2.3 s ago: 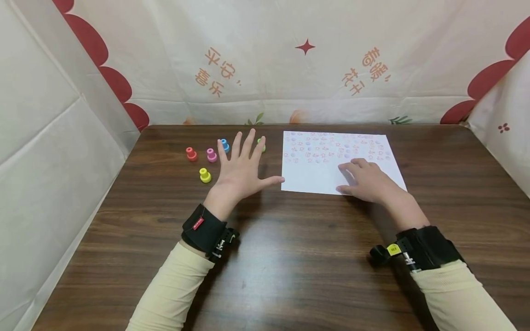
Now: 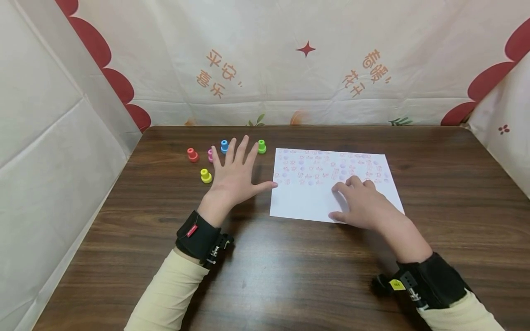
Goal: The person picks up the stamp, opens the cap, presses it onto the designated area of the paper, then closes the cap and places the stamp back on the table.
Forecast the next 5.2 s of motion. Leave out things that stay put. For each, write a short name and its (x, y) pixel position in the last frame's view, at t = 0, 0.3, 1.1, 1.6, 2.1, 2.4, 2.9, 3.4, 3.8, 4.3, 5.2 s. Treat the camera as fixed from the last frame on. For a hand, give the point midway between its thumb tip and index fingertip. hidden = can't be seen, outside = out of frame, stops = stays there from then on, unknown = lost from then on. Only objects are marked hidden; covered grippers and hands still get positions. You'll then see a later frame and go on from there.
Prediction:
white paper with stamp marks: (334, 185) (332, 187) (326, 196) (321, 198) stops
yellow stamp: (205, 175) (205, 175) (205, 175) (205, 175) (205, 175) (205, 175) (207, 178) (233, 176) (271, 179) (295, 189) (282, 185)
yellow stamp cap: (207, 180) (207, 180) hidden hidden hidden hidden (209, 182) (238, 178) (277, 180) (302, 189) (329, 189)
right hand: (340, 203) (339, 205) (335, 214) (331, 218) (329, 217) (330, 206) (328, 197) (328, 190) (320, 190) (308, 192) (337, 194)

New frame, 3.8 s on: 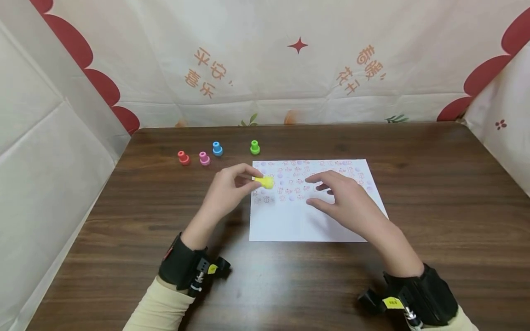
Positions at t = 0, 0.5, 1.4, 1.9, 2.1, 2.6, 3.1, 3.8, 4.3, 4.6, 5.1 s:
yellow stamp: (264, 182) (290, 192) (276, 189) (290, 179) (298, 177) (311, 176) (310, 187) (313, 190) stops
yellow stamp cap: (271, 183) (297, 192) (324, 192) (335, 194) (337, 194) (341, 192) (340, 200) (343, 199) stops
left hand: (269, 180) (295, 193) (282, 187) (297, 178) (306, 176) (320, 175) (319, 186) stops
right hand: (316, 192) (303, 195) (333, 196) (342, 198) (343, 197) (348, 197) (347, 204) (350, 203) stops

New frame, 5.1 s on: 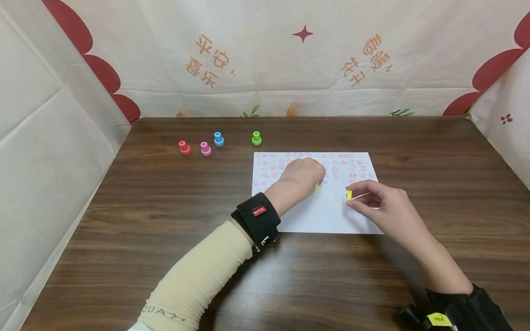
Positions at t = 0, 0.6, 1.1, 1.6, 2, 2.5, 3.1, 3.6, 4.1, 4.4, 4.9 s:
yellow stamp: (317, 187) (317, 186) (317, 187) (316, 187) (317, 169) (303, 172) (302, 188) (301, 191) (301, 192) (301, 194) (302, 189)
yellow stamp cap: (349, 195) (349, 196) (349, 197) (348, 199) (347, 194) (332, 186) (320, 188) (313, 191) (311, 193) (310, 194) (312, 189)
left hand: (324, 183) (324, 183) (324, 183) (323, 184) (327, 174) (314, 174) (313, 189) (312, 193) (312, 194) (311, 195) (313, 191)
right hand: (356, 200) (356, 200) (355, 201) (355, 204) (354, 200) (338, 190) (326, 192) (320, 195) (318, 196) (317, 196) (316, 188)

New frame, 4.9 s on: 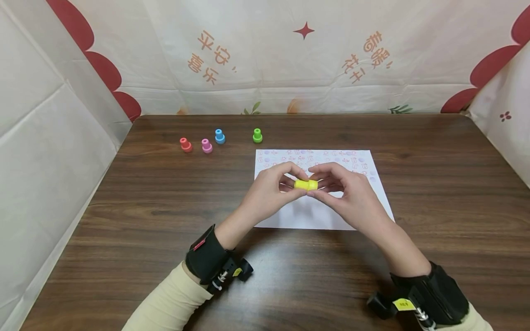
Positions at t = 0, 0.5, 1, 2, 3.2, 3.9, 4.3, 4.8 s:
yellow stamp: (305, 185) (319, 180) (342, 169) (399, 168) (402, 183) stops
yellow stamp cap: (315, 185) (328, 181) (351, 173) (396, 174) (396, 188) stops
left hand: (316, 186) (303, 182) (279, 175) (236, 168) (195, 147) (193, 142) (189, 146) (188, 149)
right hand: (318, 184) (329, 182) (350, 173) (406, 170) (407, 185) (406, 188) (404, 184) (414, 178)

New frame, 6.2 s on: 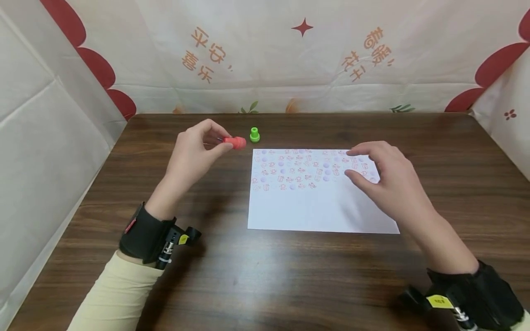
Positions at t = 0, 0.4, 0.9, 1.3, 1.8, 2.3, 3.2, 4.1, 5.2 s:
red stamp: (234, 143) (253, 158) (271, 171) (277, 174) (248, 176) (257, 171) (303, 171) (321, 181) (323, 183)
red stamp cap: (243, 143) (261, 159) (279, 172) (287, 174) (336, 165) (337, 173) (349, 174) stops
left hand: (237, 142) (256, 157) (274, 171) (280, 174) (250, 176) (260, 170) (308, 168) (332, 180) (329, 180)
right hand: (356, 163) (328, 171) (299, 174) (293, 177) (341, 168) (344, 177) (356, 177) stops

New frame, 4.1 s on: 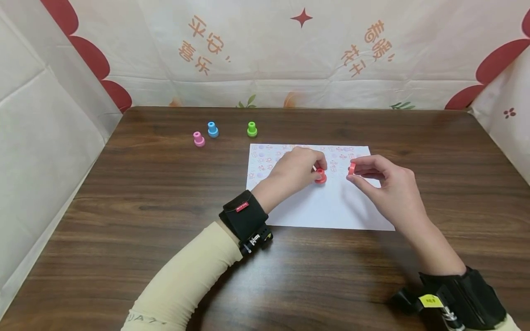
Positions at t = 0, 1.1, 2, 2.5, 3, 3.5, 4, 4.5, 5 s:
red stamp: (320, 176) (322, 178) (322, 179) (323, 178) (323, 178) (323, 179) (322, 178) (322, 152) (308, 160)
red stamp cap: (351, 169) (353, 167) (350, 168) (352, 168) (353, 170) (355, 172) (358, 171) (361, 170) (340, 168)
left hand: (331, 175) (329, 175) (327, 176) (329, 175) (330, 175) (330, 176) (330, 178) (335, 155) (319, 160)
right hand: (359, 172) (360, 171) (358, 171) (359, 172) (360, 172) (362, 175) (366, 175) (368, 173) (347, 172)

